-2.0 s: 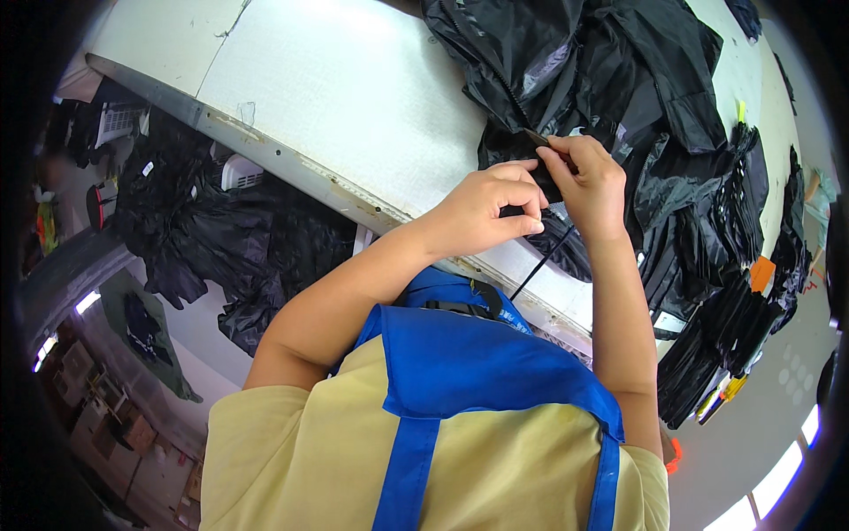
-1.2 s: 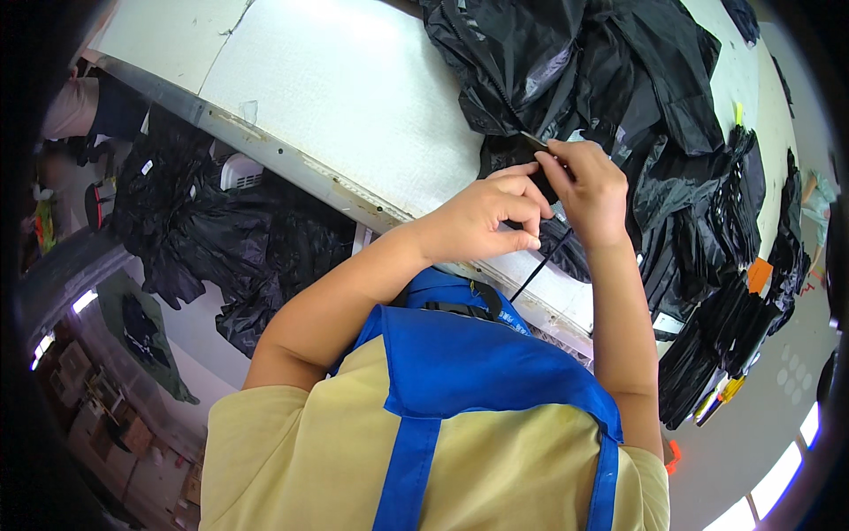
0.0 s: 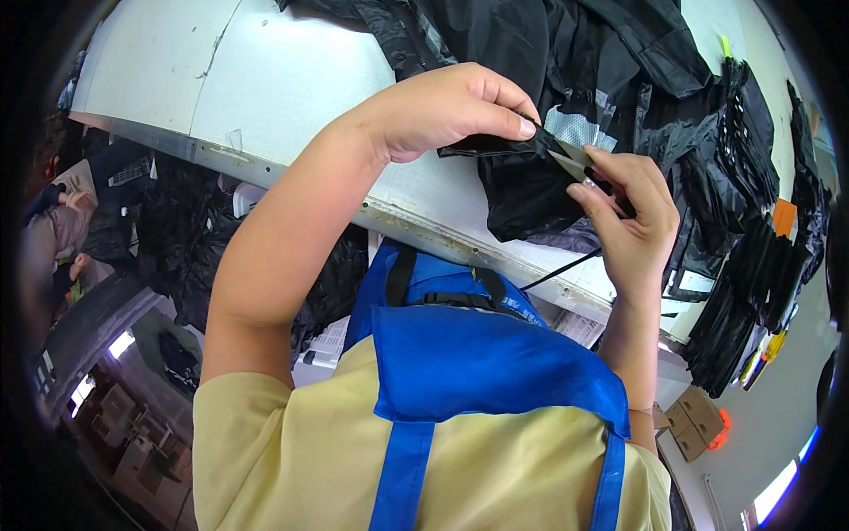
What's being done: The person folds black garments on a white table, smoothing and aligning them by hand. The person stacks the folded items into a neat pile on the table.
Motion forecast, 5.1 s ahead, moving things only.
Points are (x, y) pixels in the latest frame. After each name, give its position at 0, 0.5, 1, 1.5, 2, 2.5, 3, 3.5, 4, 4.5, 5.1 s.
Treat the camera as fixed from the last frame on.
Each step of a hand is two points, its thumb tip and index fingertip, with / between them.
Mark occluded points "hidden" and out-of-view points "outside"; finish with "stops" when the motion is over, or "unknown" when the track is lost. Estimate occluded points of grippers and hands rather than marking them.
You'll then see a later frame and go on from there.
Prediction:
black rain jacket: (544, 73) (547, 71) (551, 67) (535, 70) (534, 74) (539, 75) (542, 91) (574, 117) (573, 110) (563, 88) (572, 76)
small thread snips: (584, 175) (589, 170) (593, 179) (555, 202) (538, 211) (523, 200) (652, 218) (674, 249) (597, 313) (653, 156) (685, 232)
left hand: (532, 135)/(536, 144) (530, 146)/(534, 155) (522, 175)/(521, 165) (479, 174)/(484, 175) (468, 186)/(449, 187) (436, 190)/(413, 177) (460, 204)/(472, 184) (612, 292)/(629, 221) (597, 251)/(627, 194) (555, 325)/(593, 313) (627, 230)/(647, 189)
right hand: (578, 188)/(591, 152) (568, 191)/(579, 155) (571, 197)/(581, 161) (542, 230)/(547, 185) (520, 231)/(526, 195) (503, 228)/(513, 183) (649, 226)/(655, 228) (653, 259)/(657, 246) (596, 311)/(605, 285) (653, 164)/(657, 153) (734, 230)/(734, 225)

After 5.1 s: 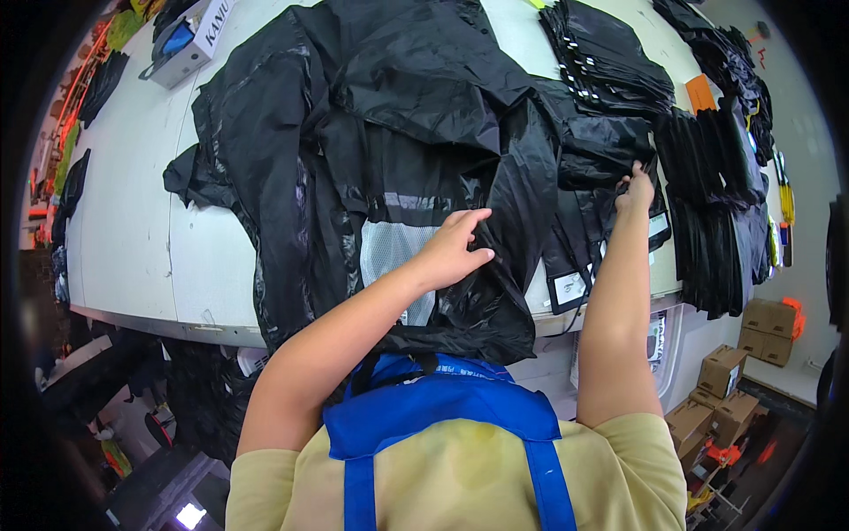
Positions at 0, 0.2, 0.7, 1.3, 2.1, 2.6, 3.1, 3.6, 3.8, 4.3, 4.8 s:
black rain jacket: (385, 159) (369, 160) (380, 175) (386, 201) (400, 205) (387, 188) (383, 212) (370, 202) (364, 205) (348, 201) (325, 200)
small thread snips: (532, 215) (556, 233) (608, 280) (613, 308) (592, 290) (594, 285) (596, 281) (587, 257) (593, 268) (610, 258) (517, 261)
left hand: (490, 250)/(491, 202) (518, 196)/(524, 168) (527, 230)/(565, 233) (505, 227)/(557, 246) (512, 240)/(549, 254) (488, 314)/(522, 284) (463, 307)/(463, 272) (501, 370)/(529, 365) (468, 286)/(471, 261) (473, 318)/(460, 318) (305, 289)/(266, 262)
right hand: (636, 156)/(634, 152) (600, 214)/(604, 186) (581, 285)/(583, 255) (597, 314)/(619, 286) (574, 297)/(600, 276) (568, 239)/(538, 242) (557, 287)/(579, 286) (567, 257)/(579, 264) (568, 259)/(565, 262) (568, 252)/(578, 255) (686, 146)/(686, 139)

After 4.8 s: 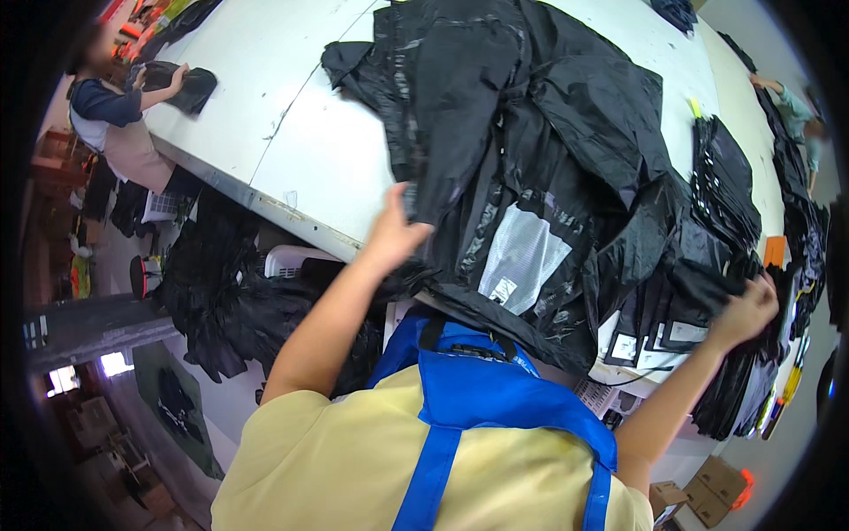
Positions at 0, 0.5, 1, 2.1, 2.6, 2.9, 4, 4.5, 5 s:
black rain jacket: (517, 166) (522, 147) (510, 142) (550, 176) (547, 184) (552, 188) (552, 189) (525, 179) (533, 173)
small thread snips: (643, 296) (579, 257) (500, 216) hidden (587, 274) (562, 273) hidden hidden hidden
left hand: (430, 228)/(401, 182) (429, 163)/(391, 127) (424, 268)/(407, 242) (492, 259)/(520, 227) (496, 235)/(494, 155) (502, 246)/(491, 158) (494, 271)/(477, 245) (419, 222)/(426, 210) (497, 226)/(507, 141)
right hand: (762, 278)/(763, 274) (600, 252)/(598, 238) (500, 211)/(488, 194) (615, 220)/(590, 199) (552, 280)/(581, 254) (540, 284)/(566, 257) (549, 263)/(539, 241) (478, 292)/(509, 296) (676, 175)/(652, 158)

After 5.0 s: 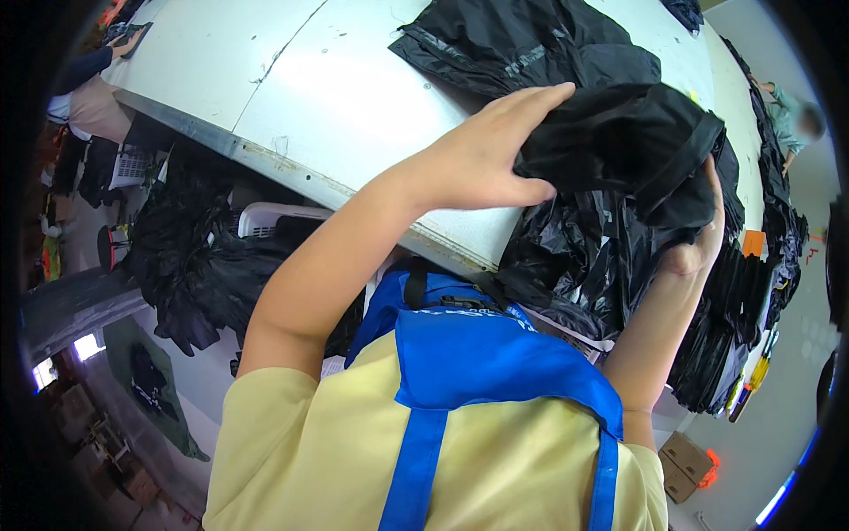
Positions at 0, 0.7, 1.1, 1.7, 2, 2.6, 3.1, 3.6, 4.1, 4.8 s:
black rain jacket: (584, 133) (598, 135) (598, 134) (561, 125) (543, 103) (568, 104) (604, 114) (616, 153) (621, 160) (614, 160)
small thread snips: hidden hidden hidden hidden (544, 144) (612, 145) (645, 147) (662, 190) (673, 214) (615, 195)
left hand: (553, 178)/(575, 96) (545, 58)/(567, 70) (535, 62)/(559, 67) (386, 261)/(393, 248) (425, 67)/(433, 85) (491, 70)/(504, 69) (567, 177)/(569, 115) (584, 180)/(587, 177) (591, 165)/(584, 168) (600, 190)/(589, 189)
right hand: (704, 160)/(687, 142) (563, 183)/(589, 164) (594, 186)/(598, 181) (515, 137)/(533, 108) (540, 149)/(539, 134) (593, 154)/(613, 124) (610, 150)/(620, 133) (620, 188)/(638, 178) (642, 226)/(676, 185) (634, 226)/(635, 193)

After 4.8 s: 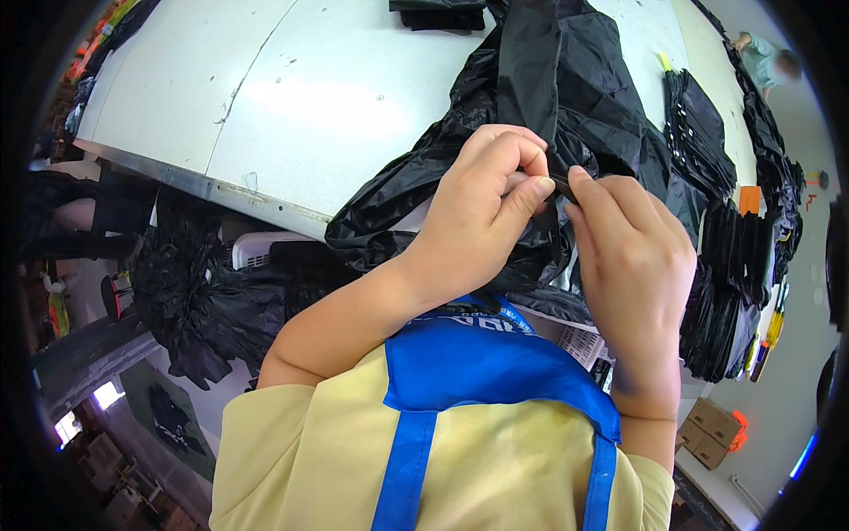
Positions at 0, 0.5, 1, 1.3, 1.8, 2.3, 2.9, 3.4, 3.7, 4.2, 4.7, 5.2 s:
black rain jacket: (557, 146) (558, 154) (558, 150) (537, 138) (509, 135) (481, 117) (389, 109) (439, 103) (441, 94) (467, 88) (503, 80) (517, 96)
small thread snips: (564, 186) (622, 199) (561, 183) (638, 174) (613, 132) (552, 264) (405, 119) (486, 65) (477, 55) (411, 45) (432, 89) (494, 91)
left hand: (546, 183)/(536, 182) (495, 153)/(492, 163) (492, 208)/(479, 141) (267, 105)/(279, 84) (432, 158)/(447, 112) (422, 109)/(432, 85) (376, 168)/(374, 154) (307, 113)/(302, 108) (317, 97)/(317, 96) (335, 86)/(339, 73) (381, 91)/(385, 72) (412, 113)/(420, 91)
right hand: (591, 215)/(586, 180) (587, 208)/(608, 184) (537, 189)/(525, 181) (627, 170)/(634, 164) (614, 140)/(619, 129) (560, 279)/(549, 263) (411, 160)/(399, 136) (467, 90)/(472, 88) (454, 77)/(452, 70) (376, 79)/(383, 66) (396, 118)/(406, 113) (456, 118)/(456, 95)

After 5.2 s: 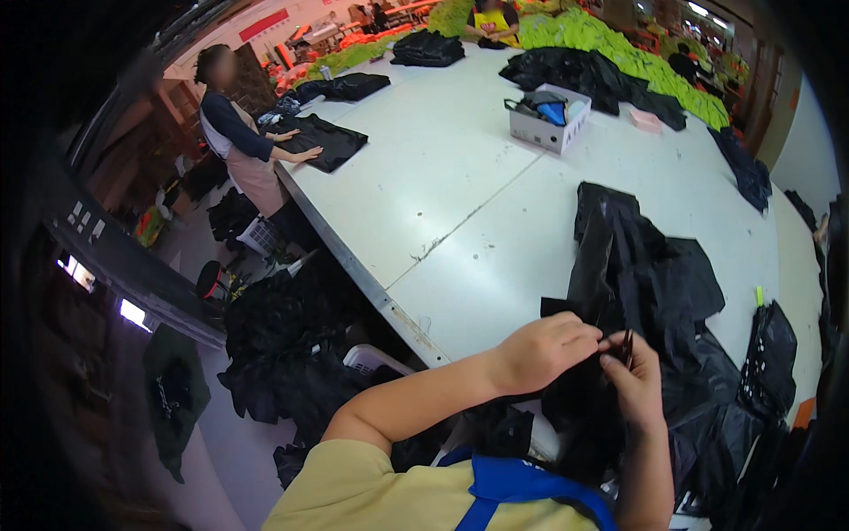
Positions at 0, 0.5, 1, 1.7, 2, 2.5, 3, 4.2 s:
black rain jacket: (637, 358) (639, 360) (631, 359) (633, 347) (645, 335) (583, 304) (568, 321) (585, 347)
small thread snips: (626, 350) (633, 341) (644, 337) hidden hidden hidden hidden hidden
left hand: (583, 355)/(592, 345) (584, 343)/(591, 338) (592, 368)/(602, 357) (564, 265)/(564, 252) (555, 197)/(557, 181) (443, 141)/(435, 114) (429, 152)/(430, 131) (504, 204)/(511, 195)
right hand: (601, 362)/(605, 347) (598, 357)/(619, 343) (612, 361)/(633, 350) (724, 438)/(726, 435) (718, 415)/(739, 394) (681, 454)/(702, 432) (675, 427)/(700, 391) (622, 412)/(623, 397)

